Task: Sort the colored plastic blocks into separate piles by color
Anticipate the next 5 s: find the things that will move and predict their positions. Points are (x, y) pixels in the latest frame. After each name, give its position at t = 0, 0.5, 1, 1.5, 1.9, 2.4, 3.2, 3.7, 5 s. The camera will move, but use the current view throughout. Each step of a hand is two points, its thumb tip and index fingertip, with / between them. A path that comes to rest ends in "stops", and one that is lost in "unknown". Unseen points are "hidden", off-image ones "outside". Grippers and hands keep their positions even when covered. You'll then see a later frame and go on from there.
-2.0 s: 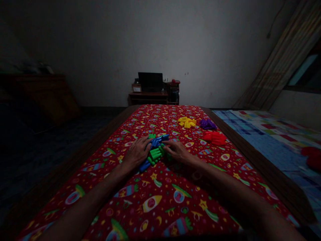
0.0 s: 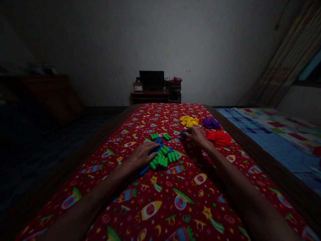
blue plastic block: hidden (159, 140) (169, 135) hidden hidden hidden hidden hidden hidden
blue plastic block: hidden hidden hidden (151, 143) (160, 141) (190, 132) hidden hidden hidden
blue plastic block: hidden hidden hidden hidden hidden hidden (158, 141) (183, 130) hidden
blue plastic block: hidden hidden hidden hidden hidden (158, 141) (158, 141) (158, 141) (175, 130)
left hand: (157, 153)/(160, 146) (157, 148)/(159, 136) (153, 144)/(154, 140) (151, 147)/(152, 143) (158, 148)/(157, 142) (151, 150)/(154, 145) (160, 147)/(158, 138) (154, 146)/(157, 141) (163, 141)/(164, 137)
right hand: (184, 133)/(186, 136) (165, 138)/(166, 143) (173, 137)/(175, 141) (187, 132)/(187, 135) (167, 140)/(166, 143) (191, 128)/(192, 130) (162, 139)/(160, 143) (185, 127)/(184, 130) (177, 133)/(176, 135)

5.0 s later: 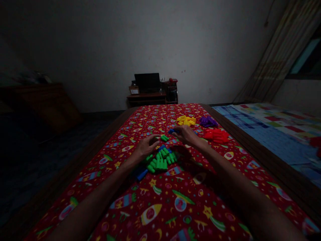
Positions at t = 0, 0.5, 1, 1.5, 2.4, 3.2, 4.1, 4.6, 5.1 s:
blue plastic block: (161, 148) (161, 147) (165, 139) hidden hidden hidden hidden hidden hidden
blue plastic block: hidden hidden hidden hidden (138, 170) (183, 124) hidden hidden hidden
blue plastic block: (142, 175) (142, 175) (142, 175) (142, 175) (142, 175) (141, 163) (151, 145) (182, 128) hidden
left hand: (160, 143)/(162, 139) (161, 149)/(161, 146) (163, 142)/(161, 142) (169, 158)/(172, 150) (151, 155)/(150, 154) (139, 167)/(149, 159) (151, 143)/(149, 140) (143, 143)/(146, 140) unknown
right hand: (174, 134)/(174, 136) (198, 137)/(196, 139) (171, 136)/(173, 140) (191, 131)/(194, 134) (181, 131)/(180, 133) (184, 123)/(183, 123) (152, 144)/(154, 146) (182, 124)/(183, 125) (172, 129)/(173, 133)

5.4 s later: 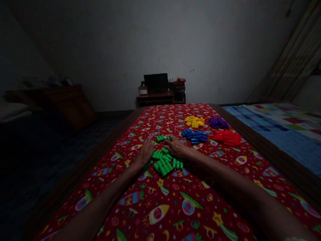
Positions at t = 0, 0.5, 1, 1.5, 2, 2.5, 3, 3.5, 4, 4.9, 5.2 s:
green plastic block: hidden hidden (187, 145) (219, 151) hidden hidden hidden hidden hidden hidden hidden
green plastic block: (178, 164) (178, 164) (178, 164) (178, 164) (203, 147) hidden hidden hidden hidden hidden hidden
green plastic block: hidden hidden hidden hidden hidden hidden (172, 160) (183, 152) (202, 146) hidden hidden
green plastic block: hidden hidden hidden hidden hidden hidden hidden hidden hidden (161, 152) (165, 146)
left hand: (153, 141)/(154, 135) (167, 138)/(169, 140) (171, 150)/(173, 147) (174, 157)/(176, 151) (172, 155)/(173, 147) (176, 148)/(173, 152) (174, 150)/(175, 146) (183, 155)/(182, 142) (177, 165)/(177, 158) (163, 153)/(163, 150) (169, 150)/(170, 141)
right hand: (165, 147)/(164, 144) (169, 149)/(164, 144) (186, 148)/(184, 145) (195, 157)/(193, 152) (202, 153)/(198, 148) (190, 157)/(187, 149) (204, 148)/(199, 144) (191, 154)/(186, 145) (203, 151)/(203, 150) (217, 147)/(213, 148) (213, 145)/(212, 142)

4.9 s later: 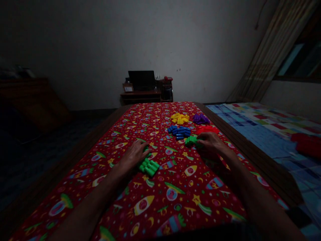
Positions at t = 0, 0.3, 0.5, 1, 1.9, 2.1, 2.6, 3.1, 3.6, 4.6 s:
green plastic block: (147, 149) (150, 142) (164, 150) (189, 140) hidden hidden hidden hidden hidden hidden
green plastic block: hidden hidden hidden hidden (172, 146) (174, 146) (189, 140) hidden hidden hidden
green plastic block: hidden hidden hidden hidden (165, 150) (164, 151) (163, 149) (174, 149) (204, 145) hidden
green plastic block: (151, 169) (151, 169) (151, 169) (151, 169) (151, 169) (151, 169) (151, 169) (151, 169) (157, 166) (165, 161)
left hand: (149, 150)/(149, 147) (155, 146)/(155, 138) (167, 154)/(165, 135) (153, 154)/(153, 147) (172, 153)/(170, 141) (169, 154)/(167, 155) (165, 150)/(167, 147) (169, 158)/(171, 148) (159, 167)/(159, 162) (170, 167)/(172, 155)
right hand: (198, 141)/(195, 142) (195, 139)/(194, 136) (181, 144)/(179, 142) (192, 143)/(191, 146) (171, 151)/(170, 154) (172, 148)/(173, 152) (194, 139)/(197, 143) (179, 148)/(178, 153) (207, 140)/(207, 144) (202, 136)/(203, 143)

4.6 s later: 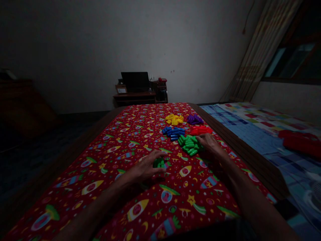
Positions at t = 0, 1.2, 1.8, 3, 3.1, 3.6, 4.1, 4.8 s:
left hand: (165, 169)/(167, 156) (160, 155)/(164, 153) (152, 150)/(155, 150) (152, 152)/(157, 153) (152, 152)/(157, 153) (153, 152)/(157, 154) (134, 142)/(135, 144) (126, 141)/(129, 142)
right hand: (197, 136)/(198, 143) (194, 135)/(193, 139) (192, 134)/(188, 132) (180, 147)/(179, 145) (181, 147)/(180, 147) (188, 137)/(184, 133) (225, 125)/(219, 129) (221, 126)/(217, 127)

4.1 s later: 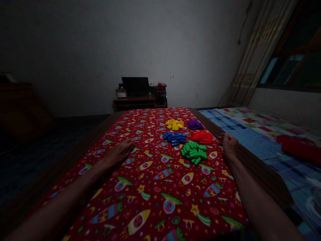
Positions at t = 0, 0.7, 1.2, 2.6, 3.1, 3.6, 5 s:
pile of yellow blocks: (175, 125) (175, 125) (175, 125) (140, 146) (138, 146) (118, 146) hidden
pile of purple blocks: (195, 125) (195, 125) (193, 124) (148, 131) (148, 131) (122, 134) (138, 133)
pile of red blocks: (202, 137) (202, 137) (202, 137) (202, 137) (167, 136) (136, 135) (145, 140)
pile of blue blocks: (174, 139) (174, 139) (174, 139) (174, 145) (160, 150) (146, 159) (139, 154)
pile of green blocks: (194, 153) (194, 153) (194, 153) (194, 153) (179, 146) (145, 147) (120, 150)
left hand: (134, 148)/(135, 150) (125, 147)/(129, 148) (123, 147)/(127, 149) (163, 158)/(169, 148) (185, 160)/(184, 156) (140, 156)/(143, 149) (128, 147)/(127, 135)
right hand: (225, 131)/(219, 135) (221, 132)/(217, 132) (202, 113)/(196, 118) (202, 128)/(198, 131) (171, 120)/(164, 128) (144, 117)/(135, 126) (193, 137)/(192, 135)

